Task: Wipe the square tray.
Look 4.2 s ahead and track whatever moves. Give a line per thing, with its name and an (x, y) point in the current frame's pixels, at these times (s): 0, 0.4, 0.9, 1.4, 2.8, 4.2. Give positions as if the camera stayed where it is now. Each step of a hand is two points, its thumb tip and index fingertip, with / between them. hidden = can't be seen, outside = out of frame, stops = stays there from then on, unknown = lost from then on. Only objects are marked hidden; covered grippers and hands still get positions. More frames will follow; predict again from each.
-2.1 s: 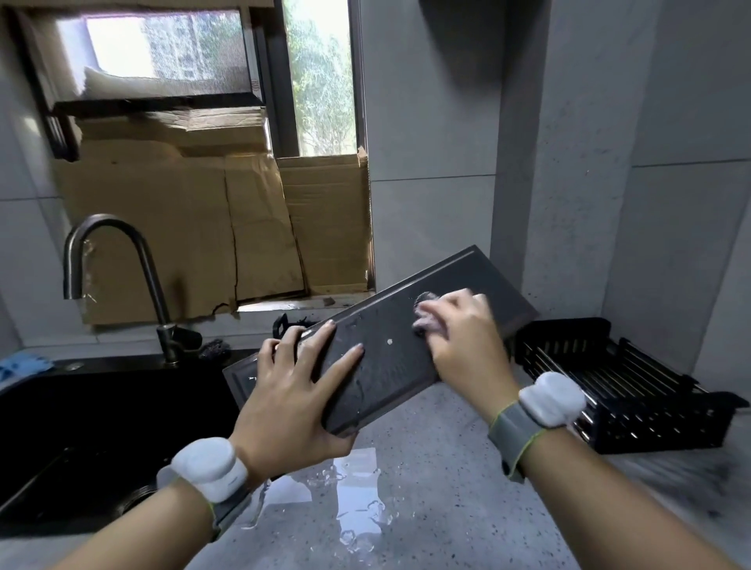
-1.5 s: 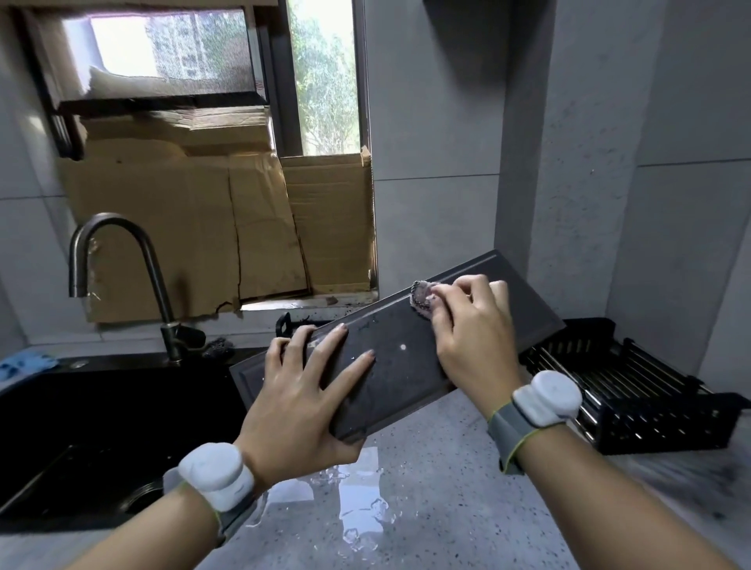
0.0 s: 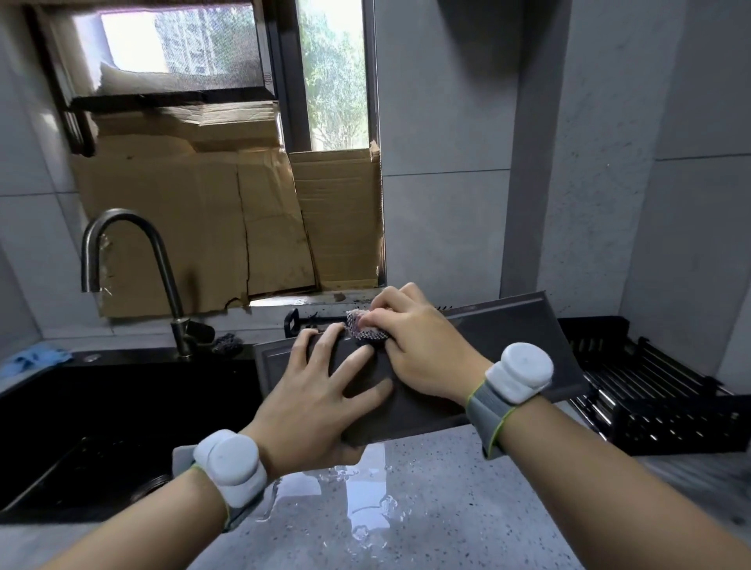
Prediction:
dark gray rectangular tray: (420, 370) (418, 366) (395, 321) (396, 308) (380, 314) (324, 304)
pinkish-gray dishcloth: (366, 326) (405, 319) (433, 338) (424, 356) (424, 324) (435, 426)
left hand: (354, 439)/(380, 378) (360, 434)/(379, 371) (375, 419)/(356, 354) (402, 398)/(373, 340) (316, 339)/(331, 345) (278, 345)/(288, 339)
right hand: (391, 335)/(364, 328) (429, 323)/(403, 314) (453, 338)/(426, 311) (426, 344)/(422, 317) (428, 314)/(419, 286) (426, 391)/(406, 392)

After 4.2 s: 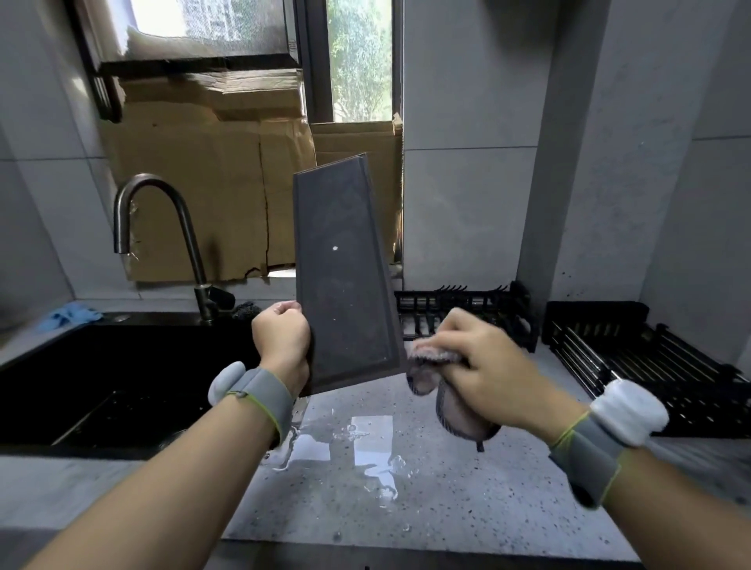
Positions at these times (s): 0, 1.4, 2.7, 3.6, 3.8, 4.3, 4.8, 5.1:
dark gray rectangular tray: (343, 273) (381, 285) (386, 282) (386, 290) (401, 300) (401, 334) (393, 316) (387, 315)
pinkish-gray dishcloth: (446, 390) (413, 326) (384, 385) (372, 361) (381, 333) (381, 357) (390, 404) (435, 417)
left hand: (297, 309)/(307, 304) (332, 319)/(345, 319) (344, 316)/(354, 314) (350, 317)/(355, 320) (362, 321)/(368, 320) (374, 344)/(376, 335) (364, 329)/(373, 320) (354, 320)/(363, 313)
right hand: (439, 357)/(419, 357) (441, 331)/(404, 304) (402, 405)/(376, 367) (392, 373)/(364, 358) (402, 328)/(373, 319) (402, 367)/(399, 366) (414, 410)/(397, 407) (443, 401)/(412, 400)

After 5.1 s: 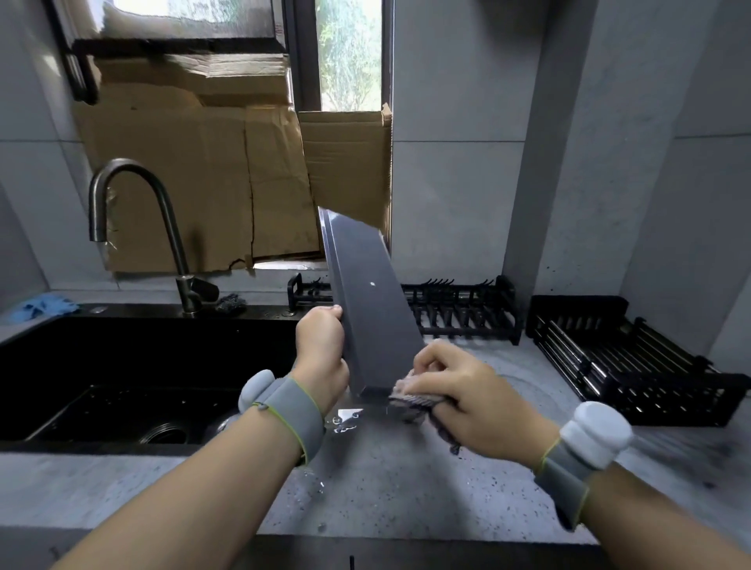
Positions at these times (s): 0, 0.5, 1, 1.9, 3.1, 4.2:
dark gray rectangular tray: (373, 306) (358, 339) (373, 289) (398, 337) (386, 340) (382, 342)
pinkish-gray dishcloth: (420, 407) (391, 344) (395, 360) (460, 379) (438, 339) (427, 341)
left hand: (340, 311)/(349, 304) (328, 318)/(334, 335) (361, 323)/(356, 331) (338, 346)/(326, 377) (328, 342)/(330, 368) (329, 350)/(334, 361)
right hand: (429, 391)/(397, 390) (401, 324)/(359, 320) (361, 302)/(382, 330) (441, 336)/(452, 350) (438, 331)/(424, 326) (421, 317)/(398, 307)

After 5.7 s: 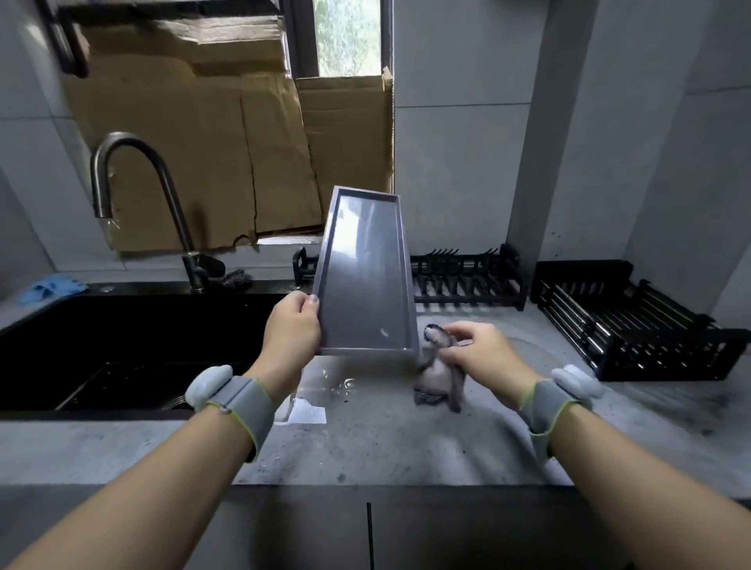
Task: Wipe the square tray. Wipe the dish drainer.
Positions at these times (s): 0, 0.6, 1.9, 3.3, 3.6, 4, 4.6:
dark gray rectangular tray: (365, 273) (516, 316) outside stops
pinkish-gray dishcloth: (439, 369) hidden (437, 378) (458, 319) (350, 337) (522, 322) (293, 341)
left hand: (311, 294)/(314, 319) (436, 337)/(431, 359) outside (354, 353)/(367, 344) (330, 354)/(337, 349) (334, 350)/(344, 345) (266, 357)/(281, 334)
right hand: (442, 358)/(432, 345) (571, 349)/(582, 349) outside (464, 331)/(460, 323) (378, 338)/(353, 322) (514, 327)/(528, 328) (312, 349)/(302, 338)

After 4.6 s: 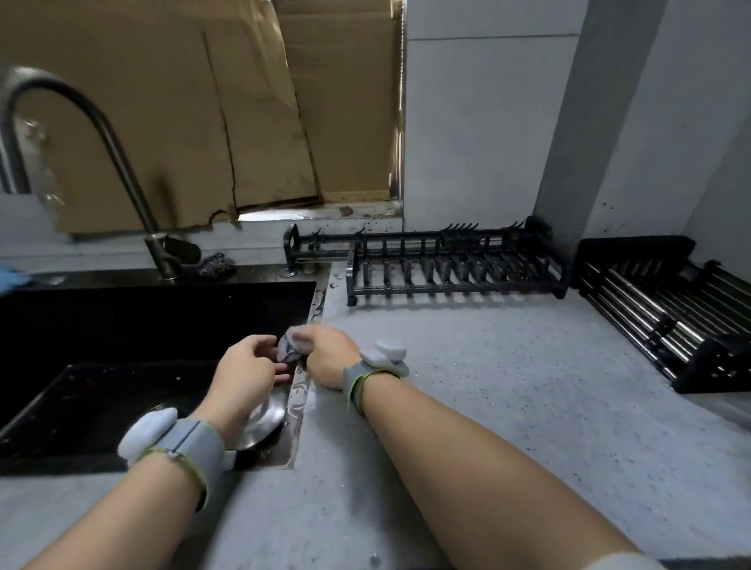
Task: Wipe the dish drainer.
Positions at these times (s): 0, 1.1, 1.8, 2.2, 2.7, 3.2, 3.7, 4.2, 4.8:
pinkish-gray dishcloth: (291, 347) (269, 392) (618, 393) (501, 394) (255, 396) (460, 470) (264, 401) (301, 304) (291, 315)
left hand: (259, 372)/(275, 341) (253, 406)/(274, 382) (308, 402)/(317, 394) (288, 421)/(308, 382) (242, 393)/(254, 369) (278, 428)/(305, 411) (237, 423)/(267, 369) (294, 311)/(295, 317) (293, 333)/(284, 306)
right hand: (316, 357)/(301, 342) (284, 408)/(276, 390) (631, 393)/(611, 375) (520, 427)/(505, 378) (262, 400)/(254, 387) (471, 453)/(448, 455) (248, 410)/(254, 374) (289, 299)/(283, 288) (278, 299)/(278, 291)

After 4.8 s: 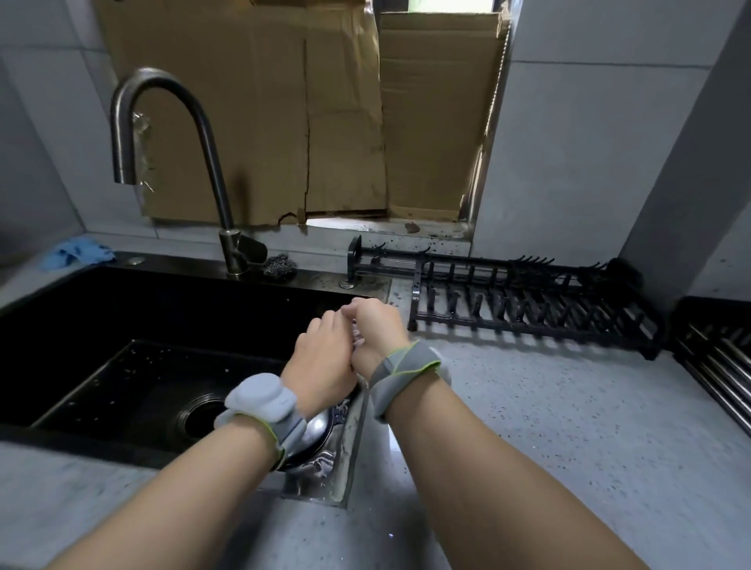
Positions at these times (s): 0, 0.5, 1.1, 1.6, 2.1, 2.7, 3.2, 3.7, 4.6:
pinkish-gray dishcloth: (354, 335) (319, 335) (307, 337) (314, 313) (312, 325) (310, 339) (308, 339) (338, 332) (313, 338)
left hand: (354, 353)/(347, 323) (303, 314)/(324, 333) (288, 331)/(305, 352) (288, 286)/(298, 317) (301, 306)/(302, 318) (291, 332)/(312, 354) (310, 328)/(304, 348) (324, 313)/(314, 325) (315, 337)/(304, 350)
right hand: (345, 317)/(348, 309) (329, 333)/(326, 310) (322, 326)/(335, 319) (322, 315)/(315, 292) (321, 323)/(319, 300) (322, 328)/(350, 324) (325, 330)/(329, 310) (323, 315)/(326, 301) (329, 320)/(335, 308)

